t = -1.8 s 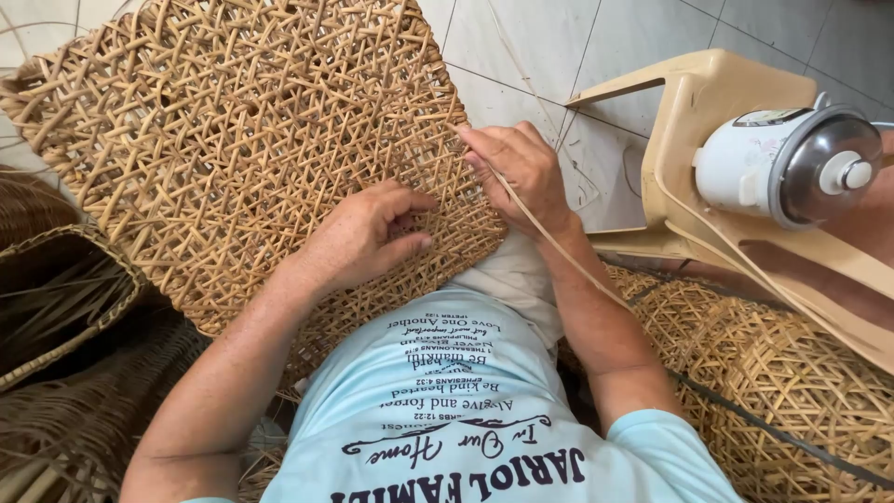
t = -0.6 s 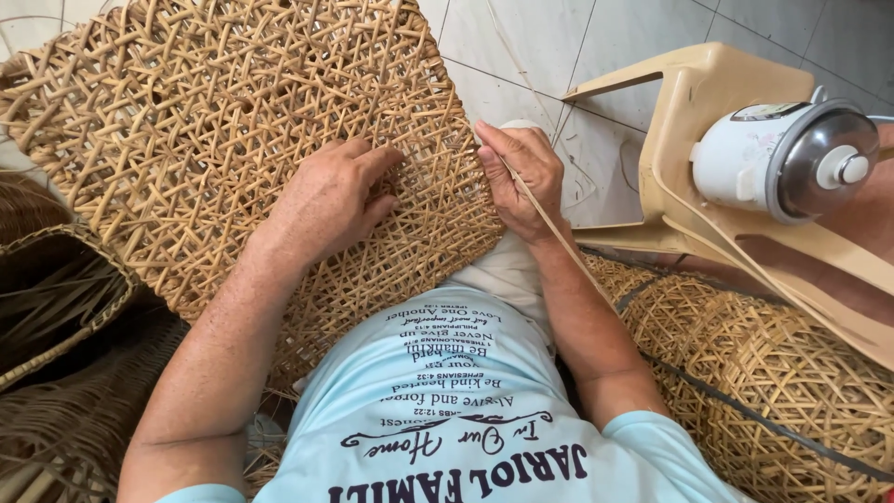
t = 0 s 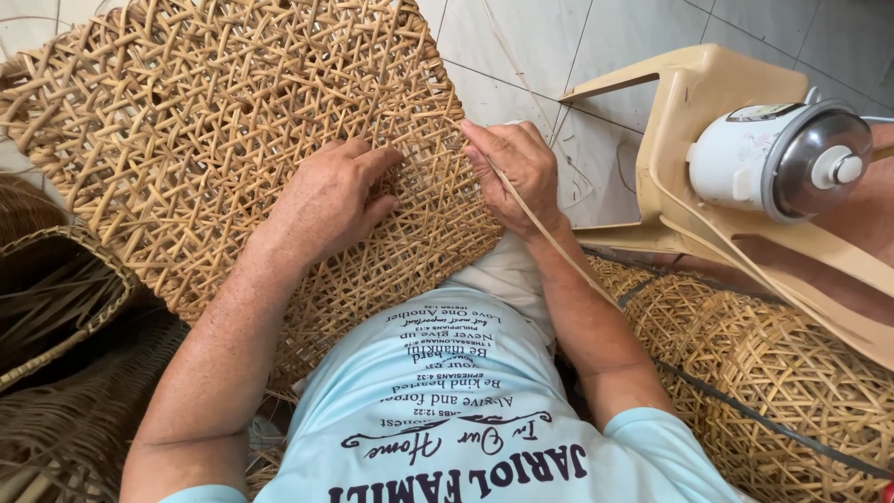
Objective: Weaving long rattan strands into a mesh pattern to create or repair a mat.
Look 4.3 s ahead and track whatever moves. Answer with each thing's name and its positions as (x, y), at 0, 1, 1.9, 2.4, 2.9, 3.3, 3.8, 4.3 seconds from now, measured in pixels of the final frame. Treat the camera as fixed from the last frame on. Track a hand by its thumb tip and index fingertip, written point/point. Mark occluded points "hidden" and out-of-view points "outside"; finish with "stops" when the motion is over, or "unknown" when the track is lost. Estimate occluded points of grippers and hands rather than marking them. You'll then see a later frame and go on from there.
long thin rattan strand: (550, 240) (562, 181) (617, 86) (601, 136) (618, 106) (605, 137) (609, 103) (611, 114)
left hand: (386, 205)/(389, 163) (391, 200)/(392, 155) (392, 192)/(392, 155) (391, 189)/(393, 156) (393, 191)/(394, 153) (406, 168)/(411, 144) (412, 152)/(421, 134) (412, 154)/(421, 133)
right hand: (466, 148)/(459, 122) (468, 113)/(477, 128) (463, 103)/(469, 120) (470, 112)/(479, 130) (470, 114)/(480, 122) (461, 113)/(468, 126) (470, 111)/(484, 118) (471, 116)/(482, 123)

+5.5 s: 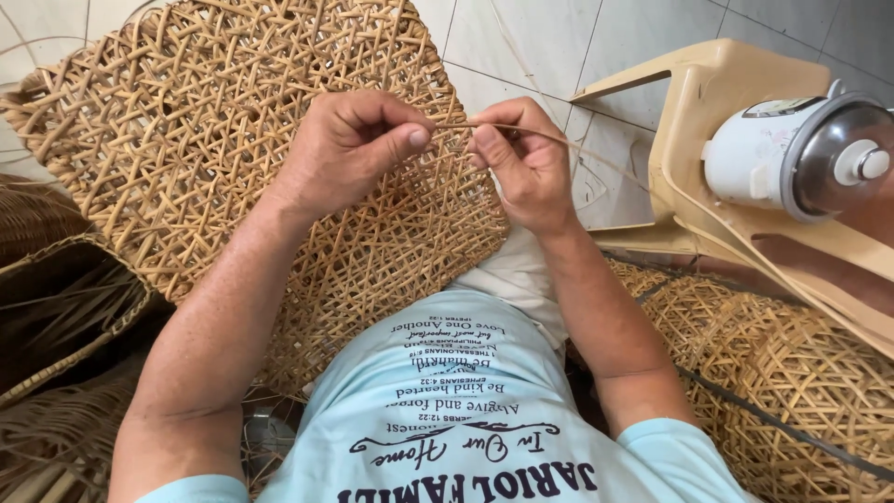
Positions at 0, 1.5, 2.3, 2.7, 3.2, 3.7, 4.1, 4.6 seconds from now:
long thin rattan strand: (559, 140) (570, 277) (604, 110) (571, 214) (568, 198) (569, 199) (588, 164) (610, 110)
left hand: (424, 137)/(424, 134) (392, 154)/(399, 115) (395, 154)/(400, 126) (395, 152)/(401, 123) (394, 156)/(399, 126) (394, 158)/(400, 129) (394, 157)/(401, 125) (402, 155)/(405, 129)
right hand: (479, 135)/(476, 122) (459, 168)/(477, 182) (459, 132)/(473, 137) (458, 141)/(465, 158) (461, 132)/(474, 152) (458, 147)/(473, 169) (469, 142)/(490, 155) (480, 119)/(493, 127)

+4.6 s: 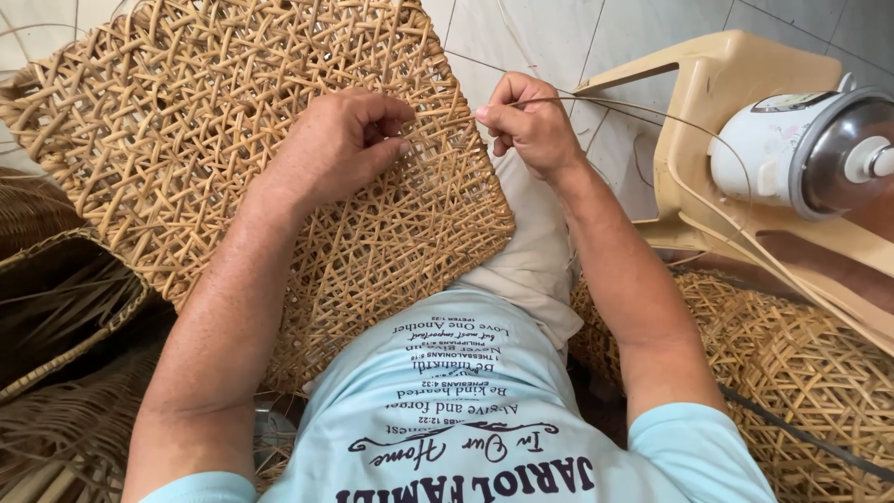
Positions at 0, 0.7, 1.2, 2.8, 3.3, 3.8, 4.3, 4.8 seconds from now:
woven rattan mesh panel: (261, 154) (267, 153) (264, 155) (264, 167) (268, 174) stops
long thin rattan strand: (615, 102) (620, 95) (618, 99) (473, 133) (462, 126) (461, 127) (401, 123) (393, 124)
left hand: (402, 149)/(405, 122) (415, 141)/(427, 132) (420, 135)/(409, 126) unknown
right hand: (481, 111)/(495, 120) (471, 118)/(487, 120) (465, 123)/(488, 126) (450, 136)/(469, 106) (465, 135)/(473, 122) (459, 134)/(476, 132) stops

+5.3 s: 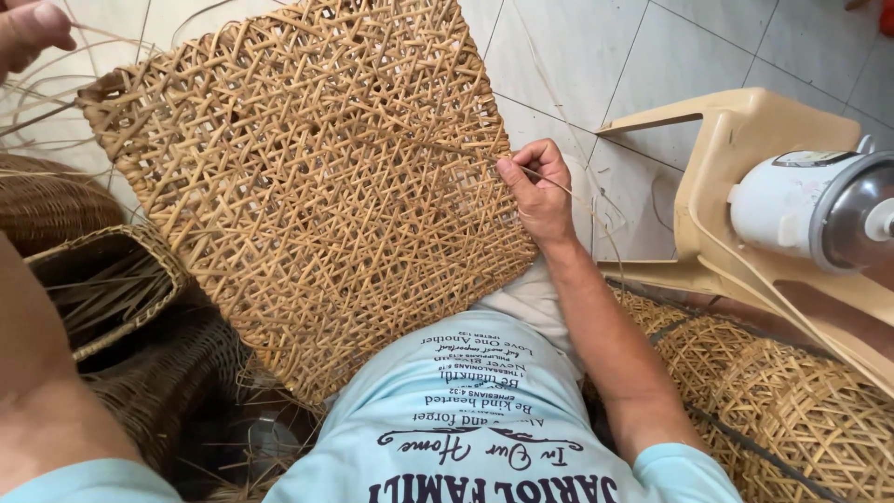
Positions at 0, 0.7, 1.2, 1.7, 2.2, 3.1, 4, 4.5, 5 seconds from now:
woven rattan mesh panel: (313, 179) (311, 187) (319, 191) (338, 184) (326, 187) stops
long thin rattan strand: (433, 144) (434, 146) (432, 145) (441, 146) (446, 152) (478, 156) (469, 156) (453, 156) (332, 141)
left hand: (64, 14)/(70, 42) (146, 69)/(153, 81) outside (209, 107)/(255, 121) (15, 215)/(69, 163) (426, 164)/(413, 155) (417, 145)/(401, 145) (282, 18)/(277, 50) (56, 74)/(61, 68)
right hand: (500, 161)/(518, 163) (501, 164)/(519, 167) (502, 162)/(518, 164) (503, 165)/(515, 164) (507, 175)/(515, 173) (498, 168)/(509, 179) (497, 164)/(512, 174) (499, 233)/(515, 176) (447, 164)/(436, 139)

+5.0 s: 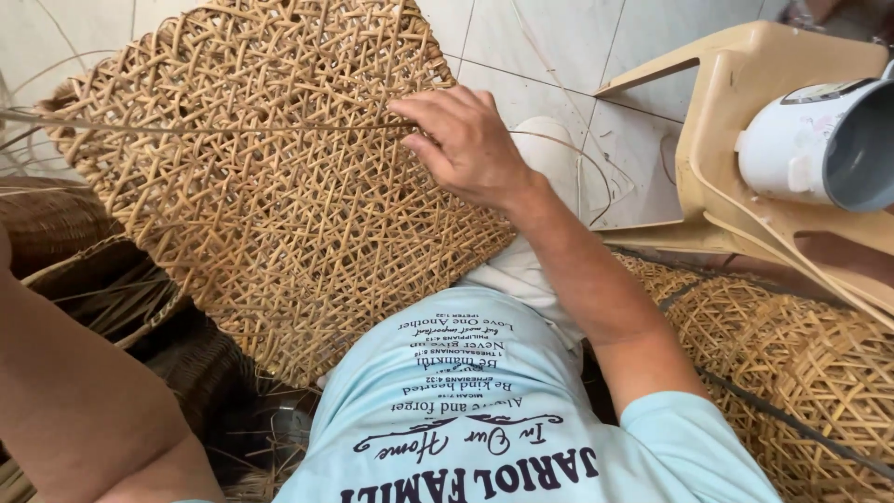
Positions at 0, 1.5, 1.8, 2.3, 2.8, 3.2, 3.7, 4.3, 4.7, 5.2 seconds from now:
woven rattan mesh panel: (282, 168) (271, 172) (257, 175) (257, 175) (257, 175) (257, 175) (257, 175) (257, 175) (257, 175) (249, 182)
long thin rattan strand: (307, 129) (404, 186) (470, 265) (532, 295) (526, 285) (519, 305) (530, 289) (534, 299) (554, 290) (525, 343)
left hand: (46, 88)/(52, 84) (118, 238)/(119, 233) (383, 230)/(381, 229) (366, 239)/(367, 245) (381, 226)/(387, 237) (382, 231)/(388, 233) (369, 251)/(392, 233) (358, 198)/(381, 192) (365, 163)/(380, 126) (416, 217)/(426, 163)
right hand: (411, 137)/(396, 111) (406, 202)/(419, 187) (421, 289)/(408, 239) (431, 243)/(418, 222) (430, 240)/(417, 232) (424, 237)/(403, 231) (437, 225)/(419, 223) (434, 209)/(419, 183) (437, 157)/(439, 161) (441, 141)/(460, 157)

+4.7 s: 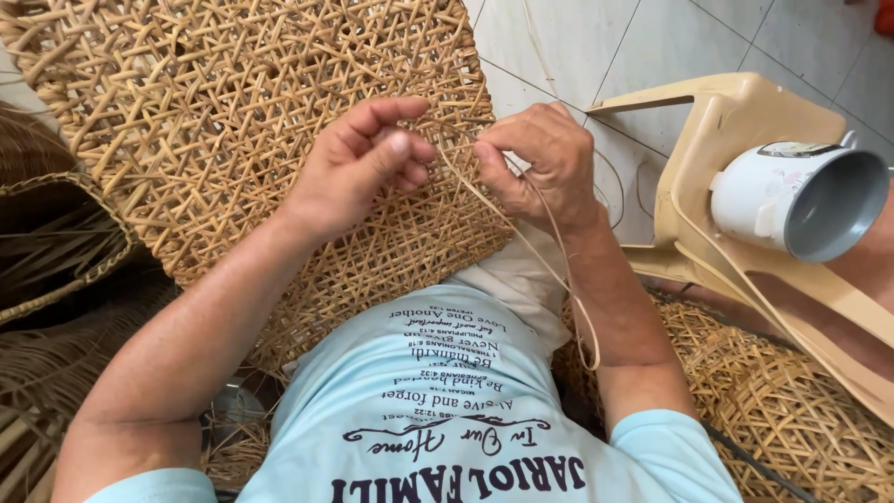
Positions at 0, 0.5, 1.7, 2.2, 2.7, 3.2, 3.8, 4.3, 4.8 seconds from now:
long thin rattan strand: (576, 296) (533, 344) (592, 259) (686, 172) (686, 175) (696, 175) (650, 269) (633, 280) (657, 262)
left hand: (401, 140)/(419, 104) (438, 204)/(459, 150) (430, 229)/(450, 161) (427, 224)/(457, 160) (420, 165)/(434, 115) (415, 155)/(422, 111) (417, 144)/(428, 100) stops
right hand: (475, 146)/(475, 150) (474, 130)/(491, 149) (481, 118)/(499, 137) (488, 103)/(499, 114) (482, 103)/(495, 117) (483, 107)/(498, 123) (475, 112)/(490, 129) stops

